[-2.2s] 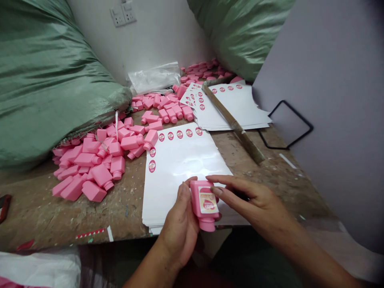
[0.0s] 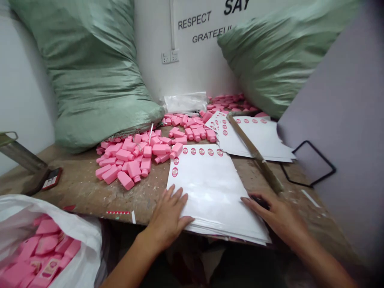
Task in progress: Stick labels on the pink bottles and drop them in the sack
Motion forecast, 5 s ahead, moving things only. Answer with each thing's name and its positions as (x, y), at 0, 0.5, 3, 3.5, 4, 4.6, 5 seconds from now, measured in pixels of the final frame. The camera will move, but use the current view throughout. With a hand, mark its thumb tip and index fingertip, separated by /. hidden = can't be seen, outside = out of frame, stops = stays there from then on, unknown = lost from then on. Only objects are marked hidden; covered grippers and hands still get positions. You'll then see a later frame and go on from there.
white label sheet with oval stickers: (210, 186) (207, 183) (286, 85) (251, 133) stops
black tweezers: (259, 201) (256, 195) (356, 60) (295, 133) (279, 145) (254, 164) (218, 208)
left hand: (192, 216)/(190, 196) (201, 219)/(198, 199) unknown
right hand: (244, 198)/(247, 197) (243, 192)/(244, 190) (340, 63)/(331, 72) (279, 131)/(283, 129) (242, 152)/(234, 150) (249, 162)/(245, 160) (211, 204)/(209, 201)

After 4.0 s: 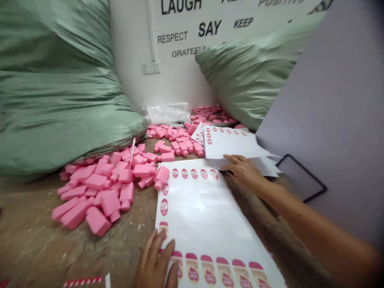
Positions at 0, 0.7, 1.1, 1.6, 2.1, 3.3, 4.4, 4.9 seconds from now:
pink plastic bottle: (161, 177) (161, 177) (165, 180) (178, 246) (184, 233) (182, 235) (182, 236) (204, 265)
black tweezers: (264, 162) (247, 185) (220, 257) (221, 259) (223, 259) (222, 258) (221, 257) (245, 256)
pink and cream label: (208, 270) (208, 270) (208, 270) (208, 270) (208, 270) (208, 270) (203, 268) outside
left hand: (170, 261)/(172, 245) (161, 180)/(158, 170) (164, 185)/(162, 171) (185, 249)/(174, 226) (183, 225)/(181, 219) (179, 223)/(180, 217) (180, 224)/(179, 216) (187, 231)/(197, 228)
right hand: (230, 169)/(222, 167) (242, 185)/(236, 180) (211, 253)/(206, 242) (212, 257)/(207, 253) (215, 252)/(213, 255) (214, 250)/(214, 253) (210, 250)/(221, 261) (219, 249)/(233, 265)

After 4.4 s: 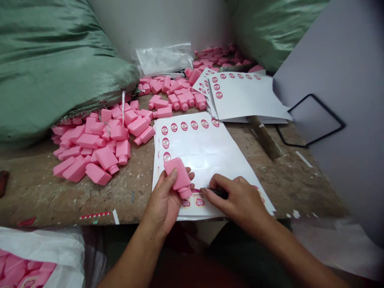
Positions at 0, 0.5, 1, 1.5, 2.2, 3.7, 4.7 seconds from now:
pink plastic bottle: (178, 176) (196, 192) (201, 199) (202, 201) hidden hidden hidden
pink plastic bottle: (98, 174) (98, 174) (98, 174) (98, 174) (98, 174) (169, 183) (167, 180)
black tweezers: (217, 192) (245, 187) (239, 187) (242, 186) (211, 181) (203, 193) (201, 193)
pink and cream label: (199, 198) (215, 204) (210, 203) (207, 200) hidden hidden hidden
left hand: (177, 169)/(178, 163) (184, 172)/(195, 170) (180, 173)/(202, 173) (213, 199)/(205, 182) outside (170, 176)/(169, 168) (165, 173)/(166, 167)
right hand: (207, 188)/(216, 195) (217, 184)/(230, 195) (212, 185)/(223, 194) (221, 178)/(228, 186) (195, 184)/(200, 178) (196, 189)/(197, 193) (192, 190)/(196, 193)

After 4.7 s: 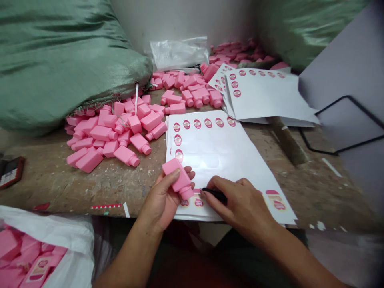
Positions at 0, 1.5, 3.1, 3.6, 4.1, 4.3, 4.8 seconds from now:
pink plastic bottle: (178, 178) (194, 196) (198, 209) hidden hidden hidden hidden
pink plastic bottle: (127, 156) (127, 156) (127, 156) (127, 156) (127, 155) (119, 157) (172, 174)
black tweezers: (216, 194) (243, 193) (232, 180) (223, 184) (215, 189) (212, 190) (208, 192)
pink and cream label: (198, 198) (209, 202) (200, 206) hidden hidden hidden hidden
left hand: (179, 170)/(179, 164) (189, 175)/(195, 172) (225, 225)/(196, 180) unknown
right hand: (206, 190)/(210, 193) (216, 189)/(208, 178) (213, 180)/(215, 182) unknown

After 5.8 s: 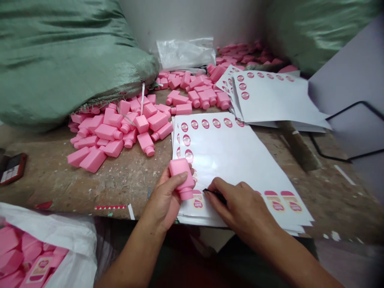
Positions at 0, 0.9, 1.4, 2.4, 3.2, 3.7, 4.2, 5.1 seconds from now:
pink plastic bottle: (182, 177) (180, 176) (180, 174) (201, 205) (203, 210) (195, 217) hidden hidden
pink plastic bottle: (146, 143) (146, 143) (146, 143) (146, 143) (146, 143) (146, 143) (146, 143) (183, 166)
white label sheet with pink labels: (228, 162) (228, 162) (242, 167) (247, 166) stops
black tweezers: (217, 195) (214, 195) (244, 191) (240, 194) (249, 193) (234, 190) (234, 189) (235, 187)
pink and cream label: (197, 199) (197, 199) (210, 196) (210, 209) (211, 210) (202, 218) hidden hidden
left hand: (187, 173)/(182, 159) (187, 174)/(182, 160) (185, 172)/(182, 161) (179, 178)/(198, 172) (221, 209)/(203, 184) (211, 205)/(200, 191) (72, 206)/(40, 184) (186, 162)/(182, 152)
right hand: (211, 191)/(213, 196) (204, 190)/(214, 196) (213, 188)/(228, 198) (215, 194)/(202, 177) (232, 185)/(219, 172) (213, 189)/(210, 178) (228, 172)/(218, 170) (227, 183)/(221, 184)

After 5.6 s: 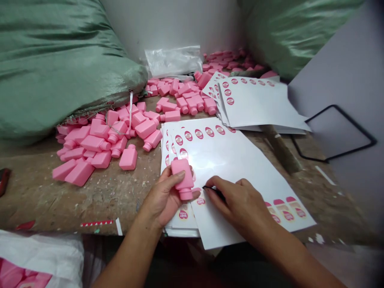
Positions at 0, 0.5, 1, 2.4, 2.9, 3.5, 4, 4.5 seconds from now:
pink plastic bottle: (182, 177) (180, 176) (179, 175) (196, 209) hidden hidden hidden hidden
pink plastic bottle: (128, 158) (128, 158) (128, 158) (128, 158) (128, 158) (128, 156) (168, 178) (201, 190)
white label sheet with pink labels: (231, 171) (231, 171) (242, 171) (213, 169) stops
black tweezers: (217, 193) (217, 191) (233, 188) (229, 190) (253, 201) (280, 213) (253, 207) (247, 206)
pink and cream label: (200, 197) (200, 197) (202, 193) (197, 205) hidden hidden hidden hidden
left hand: (185, 173)/(183, 164) (181, 170)/(181, 161) (180, 169)/(181, 160) (205, 205)/(197, 188) unknown
right hand: (210, 187)/(208, 190) (210, 186)/(209, 188) (208, 186)/(222, 195) (210, 187)/(215, 183) unknown

